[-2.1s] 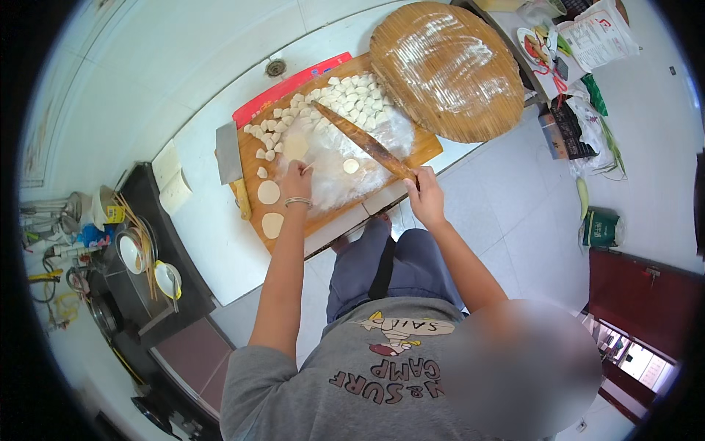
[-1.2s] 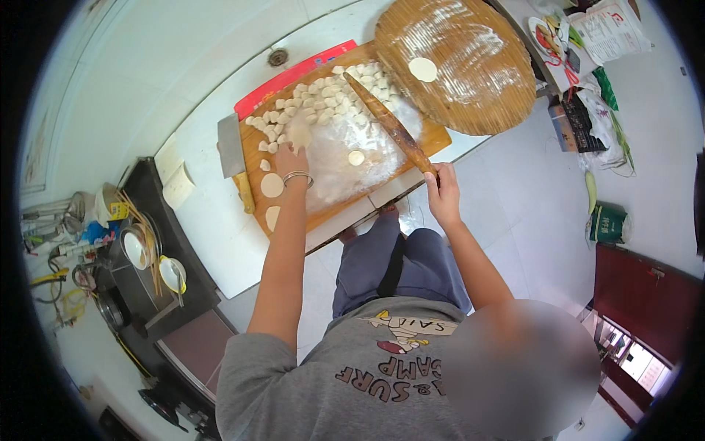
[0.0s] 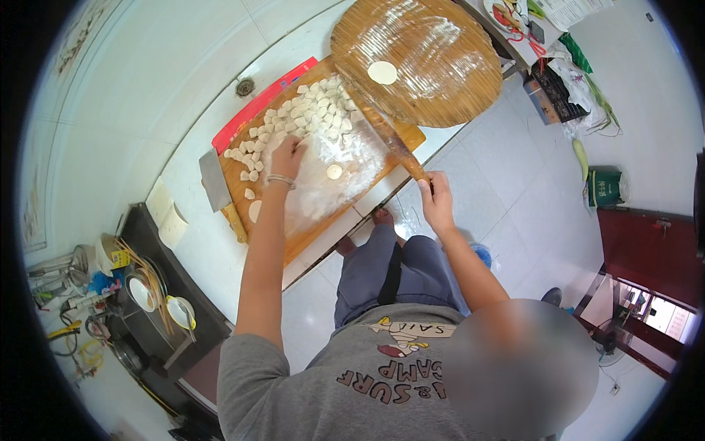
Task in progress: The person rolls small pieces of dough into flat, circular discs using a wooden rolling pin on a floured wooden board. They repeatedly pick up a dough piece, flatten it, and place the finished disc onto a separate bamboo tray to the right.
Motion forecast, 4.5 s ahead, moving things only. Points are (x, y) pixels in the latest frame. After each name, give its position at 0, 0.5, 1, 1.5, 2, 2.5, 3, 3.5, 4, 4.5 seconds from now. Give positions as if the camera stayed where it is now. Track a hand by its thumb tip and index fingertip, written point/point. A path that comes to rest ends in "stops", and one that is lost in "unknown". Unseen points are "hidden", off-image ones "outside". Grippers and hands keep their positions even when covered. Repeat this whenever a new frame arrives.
wooden rolling pin: (386, 135) (450, 123) (373, 131) (335, 158) (346, 149) (402, 129) (336, 139) (297, 165) (396, 134) (465, 127)
flat dough disc: (289, 146) (376, 73) stops
flat dough disc: (256, 211) (256, 211) (256, 211) (256, 211) (267, 206) (343, 57) (349, 57) stops
flat dough disc: (266, 245) (266, 245) (266, 245) (266, 245) (266, 245) (266, 245) (266, 245) (271, 243) (363, 172) (447, 97)
left hand: (306, 146)/(301, 143) (383, 89)/(376, 82) (338, 180)/(335, 169) (260, 214)/(247, 207) (284, 188)/(278, 190) (330, 55)/(331, 55) (266, 226)/(257, 220) (273, 238)/(265, 235) (356, 160)/(352, 151) (419, 97)/(408, 86)
right hand: (421, 181)/(424, 178) (469, 174)/(471, 172) (412, 174)/(416, 169) (376, 190)/(382, 182) (388, 190)/(394, 184) (437, 177)/(440, 172) (381, 176)/(384, 172) (344, 197)/(349, 190) (422, 180)/(425, 176) (480, 179)/(479, 179)

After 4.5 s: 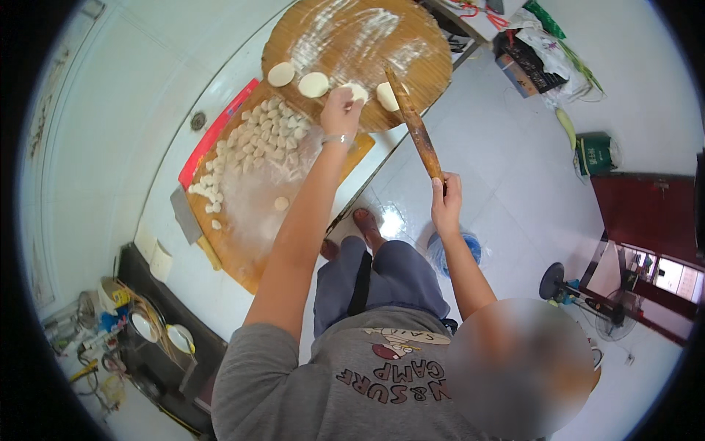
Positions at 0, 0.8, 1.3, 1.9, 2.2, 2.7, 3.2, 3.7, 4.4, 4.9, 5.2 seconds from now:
wooden rolling pin: (414, 125) (274, 212) (274, 205) (281, 209) (275, 203) (275, 181) (285, 217) (279, 211) (279, 205) (279, 174) (274, 207)
flat dough disc: (281, 204) (281, 204) (281, 204) (281, 204) (281, 204) (291, 211) (284, 211) (283, 210) (282, 209) (276, 205) (262, 209)
left hand: (361, 101)/(349, 91) (258, 229)/(239, 216) (259, 222)/(241, 206) (266, 229)/(248, 209) (260, 218)/(239, 204) (293, 213)/(280, 198) (266, 231)/(248, 216) (258, 216)/(242, 199) (285, 215)/(279, 201) (280, 220)/(273, 217) (257, 218)/(240, 202)
right hand: (437, 179)/(438, 178) (314, 208)/(312, 193) (292, 189)/(280, 168) (316, 198)/(305, 179) (314, 197)/(306, 184) (316, 199)/(319, 186) (325, 208)/(319, 194) (303, 194)/(294, 170) (312, 205)/(305, 190) (317, 193)/(322, 183) (301, 200)/(300, 183)

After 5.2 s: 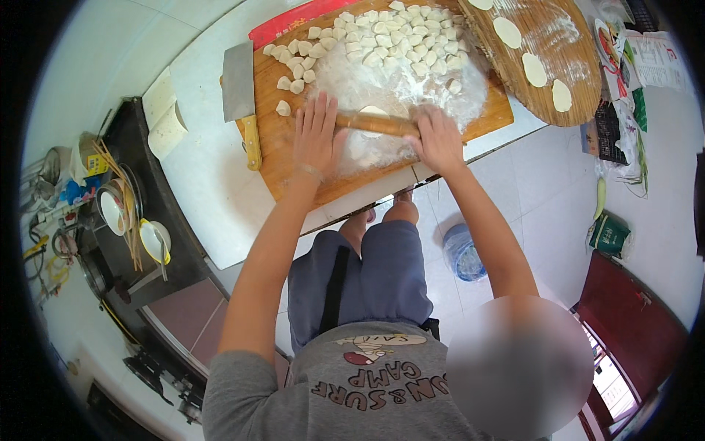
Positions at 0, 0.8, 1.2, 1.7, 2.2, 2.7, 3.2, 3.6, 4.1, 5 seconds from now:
wooden rolling pin: (374, 123) (376, 126) (411, 92) (392, 107) (389, 130) (415, 73) (373, 126) (376, 144) (437, 84) (558, 106)
flat dough disc: (373, 116) (373, 116) (395, 125) (392, 122) (392, 122) (399, 123) (394, 126) (394, 126) (395, 128) (553, 52)
left hand: (345, 125)/(334, 96) (350, 128)/(335, 99) (394, 142)/(394, 115) (361, 97)/(348, 67) (361, 131)/(355, 100) (401, 133)/(399, 106) (342, 148)/(323, 120) (348, 170)/(332, 142) (387, 116)/(381, 96) (535, 35)/(533, 31)
right hand: (411, 133)/(418, 113) (423, 144)/(423, 126) (453, 140)/(462, 122) (427, 99)/(436, 71) (432, 133)/(440, 106) (448, 126)/(462, 112) (404, 111)/(406, 84) (425, 145)/(421, 122) (470, 152)/(481, 142) (552, 174)/(558, 169)

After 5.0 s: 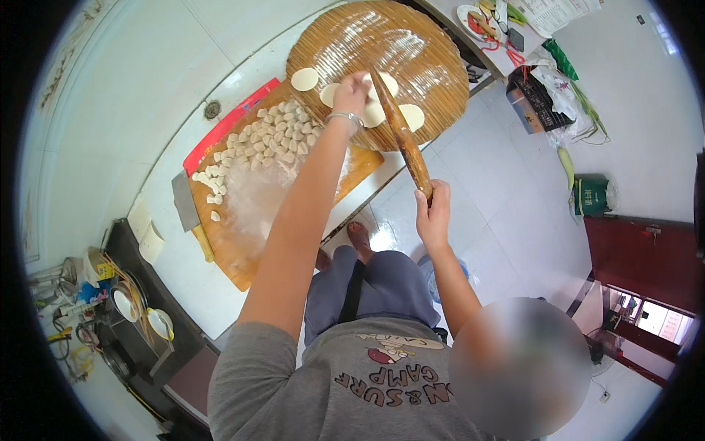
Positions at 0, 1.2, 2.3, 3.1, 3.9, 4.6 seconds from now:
wooden rolling pin: (401, 132) (296, 177) (286, 181) (278, 195) (268, 212) (278, 203)
small piece of dough: (215, 216) (257, 214) (263, 217) (261, 224) (261, 224) (267, 225)
left hand: (366, 81)/(367, 76) (275, 220)/(273, 210) (288, 224)/(275, 209) (252, 222)/(235, 208) (252, 220)/(237, 201) (274, 230)/(273, 224)
right hand: (418, 193)/(426, 185) (332, 218)/(339, 210) (320, 220)/(330, 211) (319, 220)/(323, 208) (291, 195)/(284, 175) (309, 216)/(310, 209)

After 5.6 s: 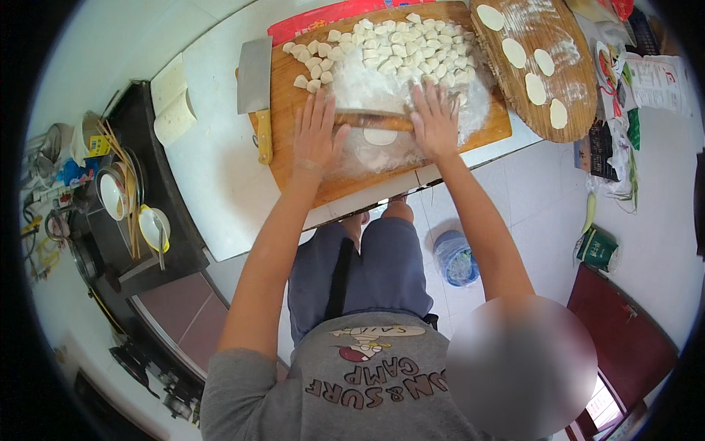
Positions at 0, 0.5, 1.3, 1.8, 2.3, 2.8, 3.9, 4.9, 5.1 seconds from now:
wooden rolling pin: (374, 121) (374, 132) (377, 119) (426, 90) (373, 146) (373, 146) (372, 149) (369, 121) (410, 93)
left hand: (347, 139)/(333, 105) (340, 143)/(328, 111) (379, 149)/(382, 134) (387, 133)/(387, 129) (337, 147)/(329, 122) (343, 145)/(336, 116) (339, 145)/(330, 118) (341, 126)/(331, 101) (376, 136)/(375, 118)
right hand: (415, 121)/(418, 92) (415, 128)/(418, 101) (425, 141)/(428, 123) (453, 149)/(465, 138) (418, 162)/(421, 144) (407, 160)/(411, 129) (411, 160)/(415, 140) (409, 143)/(416, 128) (437, 139)/(448, 131)

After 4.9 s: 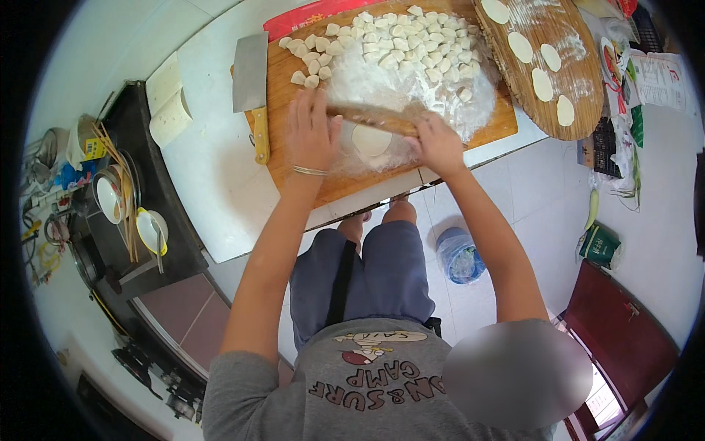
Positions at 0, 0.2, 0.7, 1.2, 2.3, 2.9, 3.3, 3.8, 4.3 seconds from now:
wooden rolling pin: (369, 118) (412, 88) (429, 96) (374, 133) (445, 90) (555, 104) (584, 134) (552, 102) (468, 84)
small piece of dough: (371, 139) (380, 135) (387, 134) (378, 123) (374, 129) (533, 122) (580, 90) stops
small piece of dough: (465, 95) (465, 95) (465, 95) (465, 95) (465, 95) (458, 92) (454, 90) (449, 88) (370, 138)
left hand: (340, 124)/(328, 97) (377, 133)/(376, 114) (380, 131)/(372, 125) (345, 137)/(332, 108) (369, 119)/(369, 109) (536, 102)/(535, 99) (546, 61)/(543, 53) (449, 102)/(450, 88) (377, 142)/(369, 133)
right hand: (411, 140)/(419, 124) (440, 136)/(452, 128) (448, 151)/(459, 146) (411, 135)/(417, 113) (468, 160)/(478, 151) (548, 170)/(553, 165) (570, 186)/(571, 183) (550, 161)/(551, 158) (486, 154)/(489, 147)

